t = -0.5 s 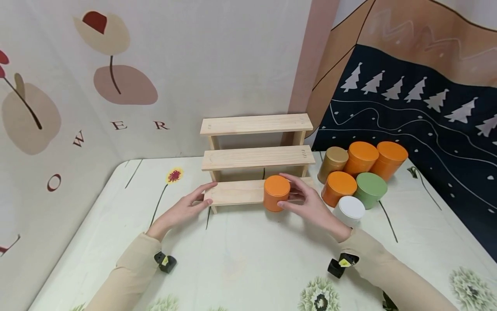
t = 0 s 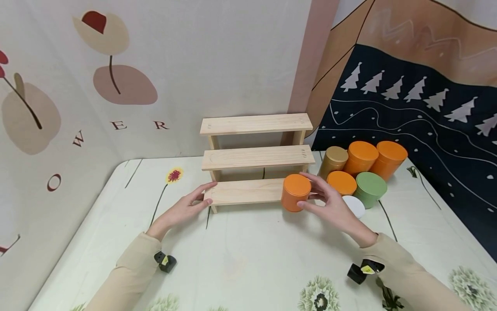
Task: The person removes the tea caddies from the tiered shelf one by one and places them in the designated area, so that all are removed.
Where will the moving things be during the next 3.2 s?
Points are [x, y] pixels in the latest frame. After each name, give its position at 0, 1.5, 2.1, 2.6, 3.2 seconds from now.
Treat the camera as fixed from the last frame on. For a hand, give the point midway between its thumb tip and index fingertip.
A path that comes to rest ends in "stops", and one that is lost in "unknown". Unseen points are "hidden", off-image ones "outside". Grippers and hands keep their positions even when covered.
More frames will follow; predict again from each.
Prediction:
orange cylindrical tea caddy: [296, 192] [362, 192] [385, 195] [387, 202] [376, 212]
right hand: [293, 188] [363, 189] [386, 193] [388, 199] [376, 210]

